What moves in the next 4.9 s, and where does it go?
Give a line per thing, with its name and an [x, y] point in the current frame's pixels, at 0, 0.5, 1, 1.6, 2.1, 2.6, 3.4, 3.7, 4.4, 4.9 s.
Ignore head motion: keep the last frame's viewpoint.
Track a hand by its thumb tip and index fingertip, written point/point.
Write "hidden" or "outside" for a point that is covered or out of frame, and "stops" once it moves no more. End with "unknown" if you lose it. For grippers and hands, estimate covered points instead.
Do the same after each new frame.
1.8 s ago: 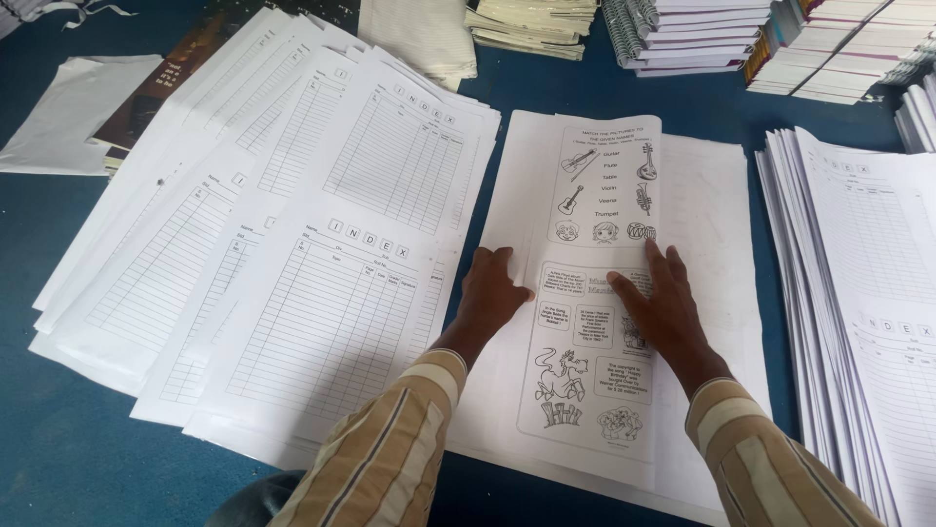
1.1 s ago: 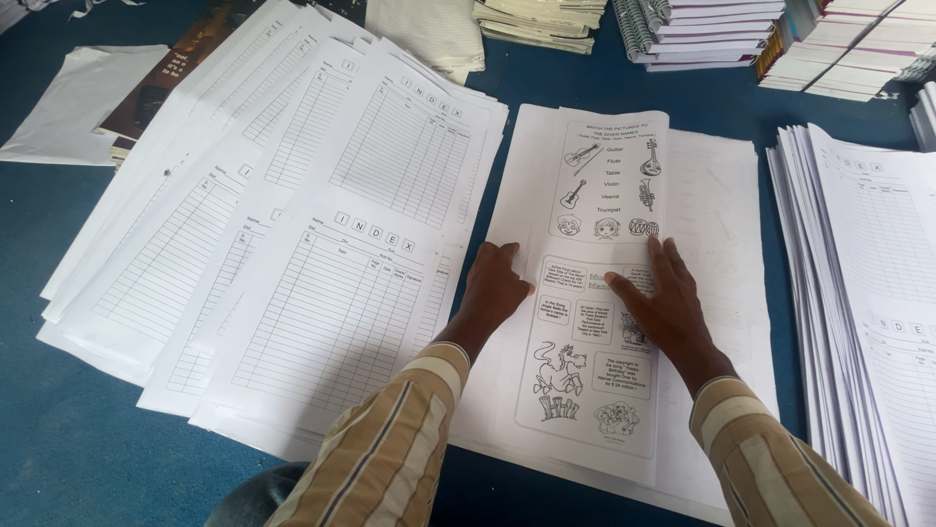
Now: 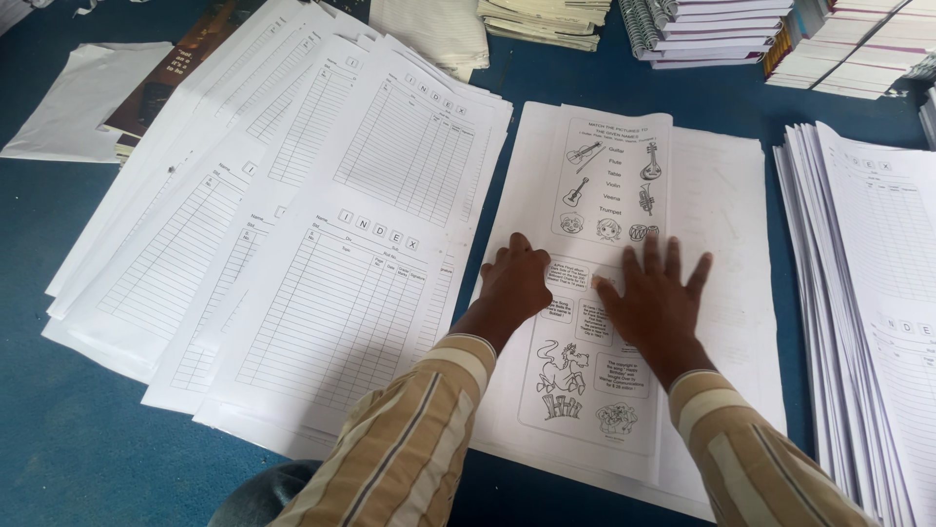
folded index sheet with music pictures: [601, 272] [604, 270] [601, 268] [596, 264] [594, 266] [591, 267] [588, 275] [591, 277] [593, 285] [594, 293]
left hand: [540, 297]/[544, 268] [560, 295]/[551, 275] [569, 296]/[563, 251] [567, 299]/[558, 245] [576, 300]/[553, 248] [569, 308]/[550, 253] [567, 315]/[548, 259] [569, 318]/[549, 261] [569, 328]/[550, 271] [570, 332]/[550, 276]
right hand: [599, 282]/[632, 246] [567, 280]/[588, 243] [578, 282]/[619, 248] [606, 289]/[657, 255] [611, 281]/[662, 248] [613, 262]/[662, 227] [614, 237]/[663, 203] [616, 228]/[664, 195] [618, 209]/[665, 176] [619, 191]/[667, 159]

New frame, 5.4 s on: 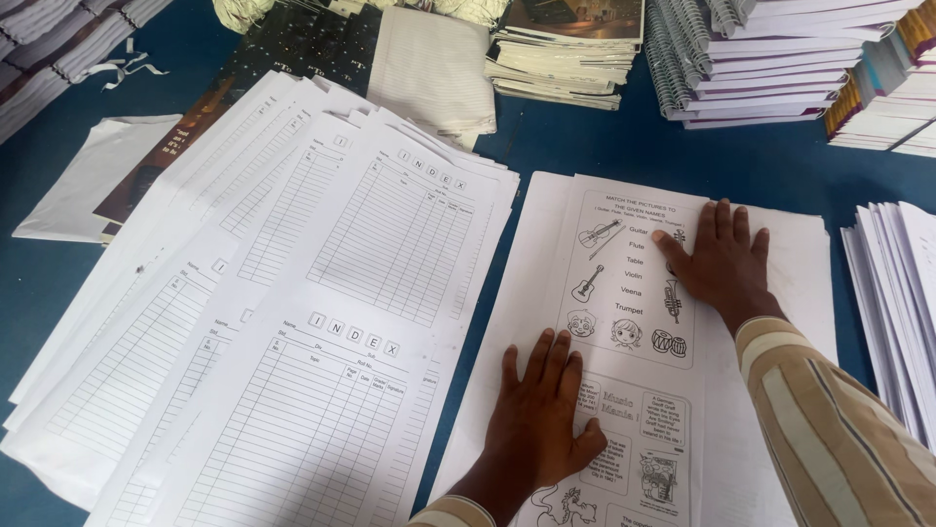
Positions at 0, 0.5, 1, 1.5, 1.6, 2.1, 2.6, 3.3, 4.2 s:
folded index sheet with music pictures: [624, 372] [623, 373] [615, 367] [612, 358] [613, 356] [611, 351] [609, 345] [606, 339] [602, 329]
left hand: [591, 428]/[569, 356] [589, 428]/[569, 357] [583, 419]/[563, 350] [580, 411]/[560, 342] [581, 409]/[560, 342] [581, 403]/[560, 335] [580, 398]/[560, 331] [578, 389]/[558, 325] [576, 375]/[557, 316]
right hand: [655, 234]/[709, 199] [652, 228]/[708, 193] [651, 244]/[705, 209] [647, 264]/[699, 229] [646, 268]/[700, 232] [642, 285]/[695, 248] [636, 300]/[687, 262] [632, 328]/[681, 286] [626, 360]/[675, 318]

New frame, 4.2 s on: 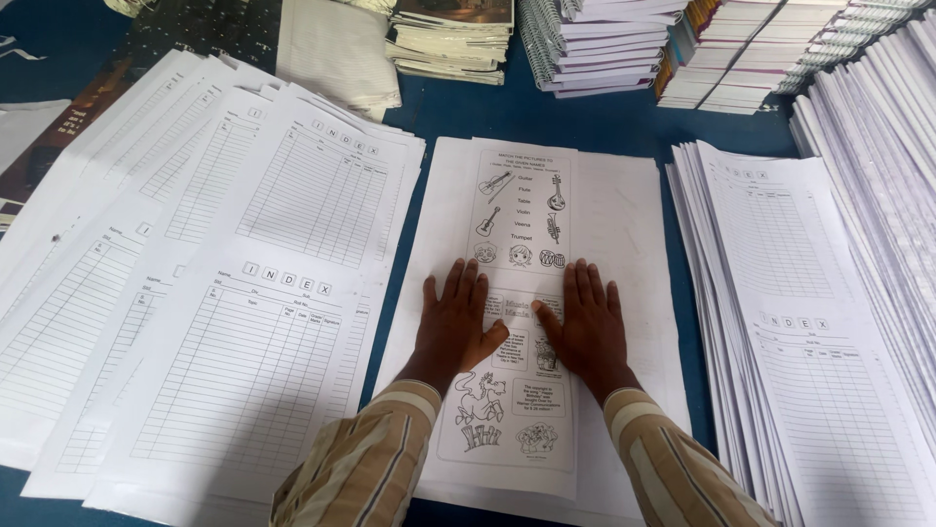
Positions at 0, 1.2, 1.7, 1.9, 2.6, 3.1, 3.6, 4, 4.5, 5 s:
folded index sheet with music pictures: [516, 281] [515, 275] [513, 272] [514, 271] [514, 272] [516, 270] [517, 269] [514, 273] [514, 273] [473, 263]
left hand: [499, 323]/[478, 276] [505, 347]/[482, 271] [502, 336]/[490, 304] [502, 332]/[489, 299] [510, 334]/[494, 293] [509, 341]/[493, 299] [522, 333]/[513, 316] [535, 300]/[522, 315] [518, 289]/[510, 302] [468, 257]/[460, 282]
right hand: [538, 304]/[574, 265] [531, 347]/[565, 304] [524, 365]/[557, 318] [517, 379]/[550, 327] [523, 384]/[561, 332] [553, 311]/[580, 304] [561, 297]/[553, 304] [565, 282]/[533, 295] [553, 330]/[575, 294] [555, 328]/[578, 292]

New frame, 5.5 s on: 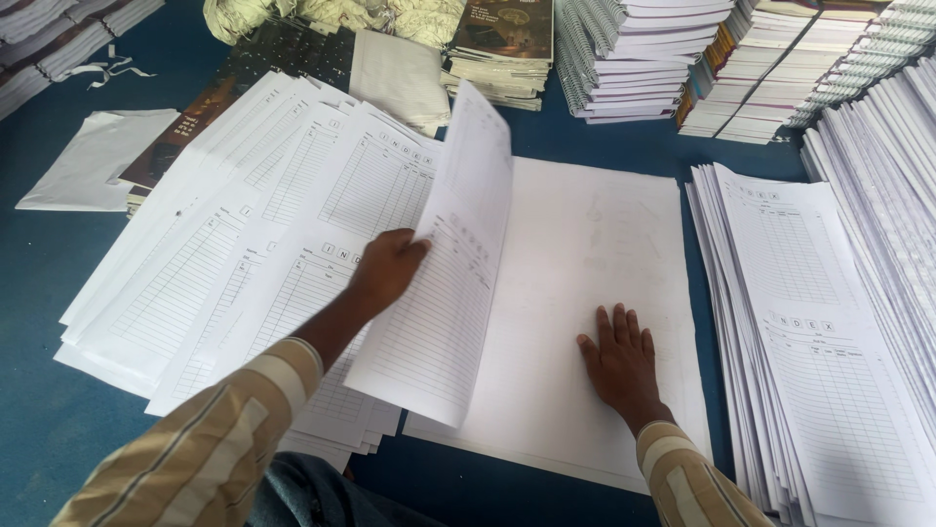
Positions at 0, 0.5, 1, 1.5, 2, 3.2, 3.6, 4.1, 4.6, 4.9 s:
folded index sheet with music pictures: [456, 242] [375, 245] [358, 250] stops
left hand: [425, 242]/[428, 252] [337, 241]/[334, 256] [305, 248]/[295, 267] [295, 267]/[292, 247] [339, 276]/[333, 266] [457, 316]/[448, 308] [456, 318]/[447, 310] [459, 319]/[449, 300] stops

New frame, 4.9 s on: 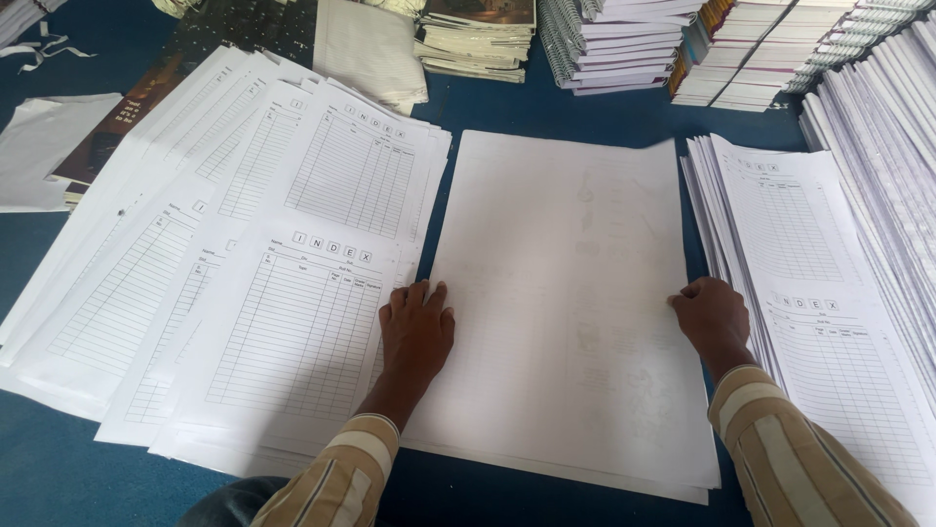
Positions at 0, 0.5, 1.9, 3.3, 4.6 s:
folded index sheet with music pictures: [560, 280] [564, 280] [577, 281] [591, 280] [558, 283]
left hand: [449, 310]/[441, 285] [455, 313]/[437, 283] [475, 310]/[469, 307] [502, 305]/[489, 317] [514, 315]/[503, 318]
right hand: [670, 300]/[684, 300] [688, 290]/[692, 293] [711, 273]/[726, 281] [563, 271]/[573, 281] [525, 264]/[543, 289]

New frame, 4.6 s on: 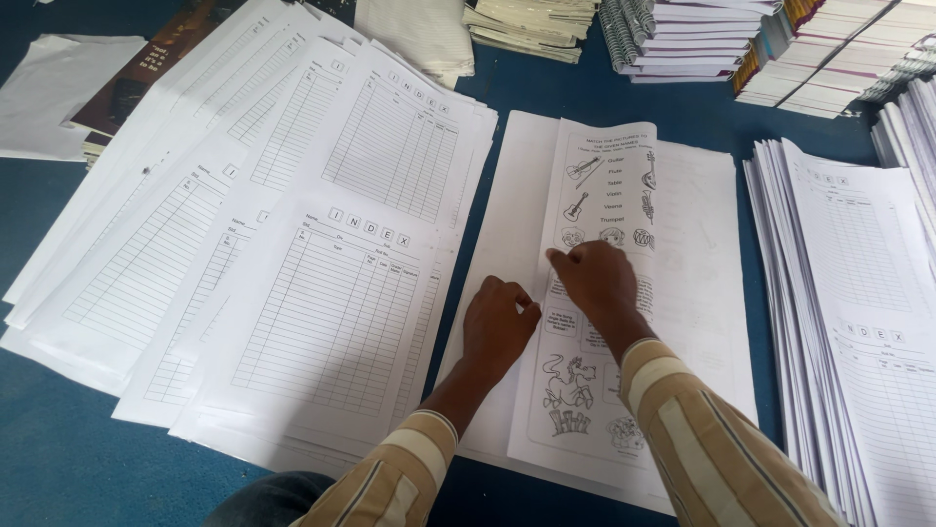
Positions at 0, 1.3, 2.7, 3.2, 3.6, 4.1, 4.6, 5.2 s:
folded index sheet with music pictures: [592, 283] [580, 275] [575, 273] [575, 268] [571, 271] [563, 268] stops
left hand: [536, 309]/[524, 310] [503, 304]/[489, 274] [504, 307]/[511, 287] [509, 308]/[514, 283] [522, 310]/[513, 284] [520, 310]/[512, 276] [530, 308]/[515, 262] [530, 306]/[518, 262]
right hand: [552, 256]/[567, 284] [595, 285]/[640, 246] [579, 286]/[629, 240] [537, 283]/[561, 246] [532, 288]/[569, 255] [561, 295]/[611, 265] [569, 292]/[623, 265] [572, 280]/[624, 244]

